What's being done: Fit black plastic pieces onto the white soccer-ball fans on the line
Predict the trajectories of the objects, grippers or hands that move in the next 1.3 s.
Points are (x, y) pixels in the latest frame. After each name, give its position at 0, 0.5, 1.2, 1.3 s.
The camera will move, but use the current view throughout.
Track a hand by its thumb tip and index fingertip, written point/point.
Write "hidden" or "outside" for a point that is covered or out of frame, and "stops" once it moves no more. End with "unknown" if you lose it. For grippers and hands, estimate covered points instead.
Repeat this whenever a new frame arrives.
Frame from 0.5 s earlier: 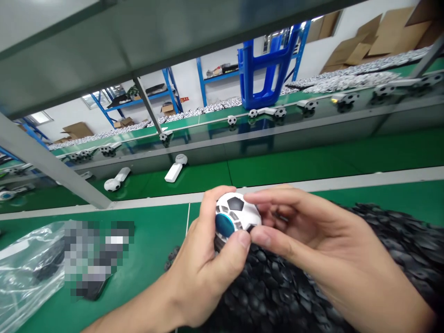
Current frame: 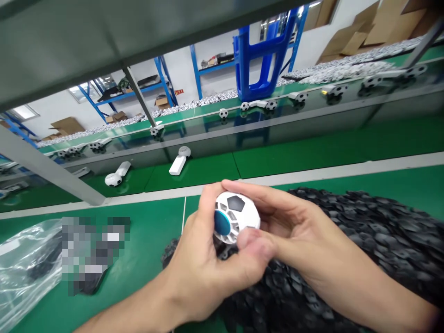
white soccer-ball fan: (236, 217) (232, 214) (184, 178) (194, 178)
left hand: (272, 235)/(249, 205) (268, 229)/(241, 197) (208, 176)/(184, 153) (212, 178)/(193, 153)
right hand: (228, 230)/(223, 185) (226, 225)/(227, 178) (236, 237)/(235, 248) (233, 211)/(232, 213)

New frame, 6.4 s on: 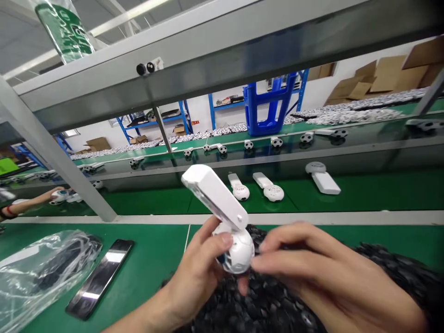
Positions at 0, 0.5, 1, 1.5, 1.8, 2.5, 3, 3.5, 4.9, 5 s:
white soccer-ball fan: (234, 248) (232, 259) (235, 280) (234, 253) (215, 235) (213, 244) (233, 258) (243, 264) (221, 226) (226, 232)
black pentagon plastic piece: hidden (243, 264) (231, 246) (221, 230) (216, 222) hidden hidden hidden hidden hidden
black pentagon plastic piece: hidden hidden hidden hidden hidden hidden (243, 272) (247, 283) (214, 215) (217, 220)
left hand: (239, 230)/(245, 220) (252, 266)/(253, 234) (270, 300)/(254, 239) (260, 269)/(250, 244) (238, 239)/(227, 219) (220, 245)/(228, 223) (247, 281)/(259, 245) (252, 297)/(268, 266) (230, 234)/(220, 204) (232, 242)/(225, 208)

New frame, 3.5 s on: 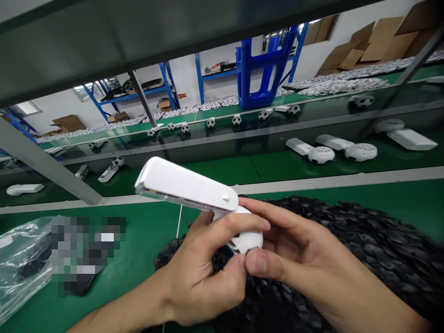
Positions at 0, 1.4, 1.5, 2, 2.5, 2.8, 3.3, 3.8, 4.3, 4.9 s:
white soccer-ball fan: (244, 231) (217, 196) (223, 201) (232, 207) (234, 209) (241, 215) (243, 219) (228, 202) (179, 172) (222, 209)
black pentagon plastic piece: (251, 251) (208, 185) (212, 189) (225, 200) (230, 204) (234, 209) (234, 215) (209, 186) hidden hidden
black pentagon plastic piece: hidden (253, 214) (255, 220) (260, 235) (249, 227) (254, 232) (260, 237) (228, 212) (155, 165) (216, 199)
left hand: (254, 262)/(272, 230) (229, 202)/(215, 174) (232, 210)/(221, 176) (241, 227)/(229, 176) (248, 232)/(233, 182) (249, 236)/(242, 189) (274, 247)/(244, 191) (263, 236)/(232, 182) (195, 173)/(192, 166) (232, 222)/(226, 199)
right hand: (237, 248)/(231, 199) (259, 214)/(254, 206) (270, 231)/(258, 213) (281, 238)/(263, 251) (248, 226)/(248, 210) (236, 233)/(238, 179) (237, 234)/(240, 182) (259, 252)/(251, 197) (283, 274)/(274, 281) (234, 223)/(243, 221)

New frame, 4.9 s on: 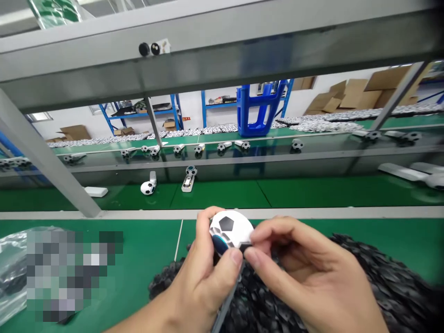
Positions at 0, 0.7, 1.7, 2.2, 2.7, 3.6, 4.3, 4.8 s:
white soccer-ball fan: (232, 232) (237, 238) (215, 219) (217, 227) (228, 232) (244, 242) (241, 248) (234, 229)
black pentagon plastic piece: (226, 223) (230, 226) (203, 204) hidden hidden hidden hidden hidden
black pentagon plastic piece: (246, 247) (248, 249) (219, 223) (217, 224) (228, 225) (247, 235) (246, 241) (240, 226)
black pentagon plastic piece: hidden hidden hidden hidden (243, 255) (252, 263) hidden hidden
left hand: (242, 244)/(233, 223) (243, 239)/(237, 229) (242, 241)/(216, 195) (241, 242)/(218, 192) (238, 248)/(223, 201) (253, 251)/(240, 210) (272, 278)/(246, 219) (251, 253)/(228, 197)
right hand: (243, 245)/(251, 244) (233, 254)/(233, 212) (290, 316)/(275, 296) (301, 299)/(283, 292) (250, 254)/(254, 262) (240, 279)/(234, 216) (236, 260)/(225, 211) (233, 235)/(221, 194)

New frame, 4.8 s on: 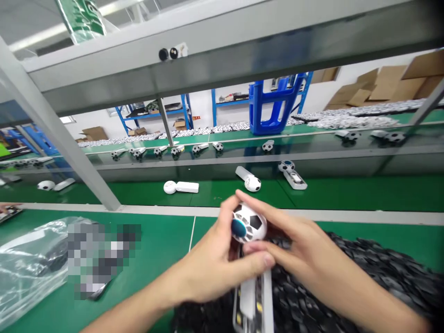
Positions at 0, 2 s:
white soccer-ball fan: (249, 224) (267, 186)
white soccer-ball fan: (171, 187) (241, 237)
left hand: (267, 247)/(242, 194) (245, 221)/(246, 217)

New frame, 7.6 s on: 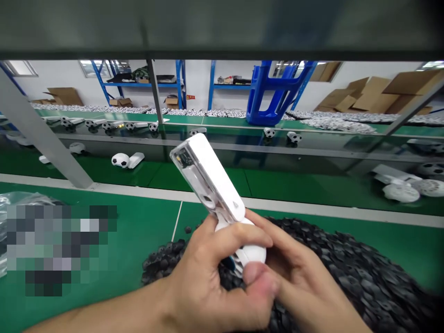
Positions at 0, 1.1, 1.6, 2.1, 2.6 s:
white soccer-ball fan: (247, 247) (234, 206) (251, 225) (248, 235) (257, 221)
black pentagon plastic piece: hidden (229, 195) (247, 216) (242, 229) (249, 204)
black pentagon plastic piece: hidden hidden hidden (265, 257) (270, 239)
left hand: (271, 280)/(272, 246) (239, 209)/(228, 183) (263, 245)/(251, 196) (280, 281)/(244, 204) (306, 272)/(257, 191)

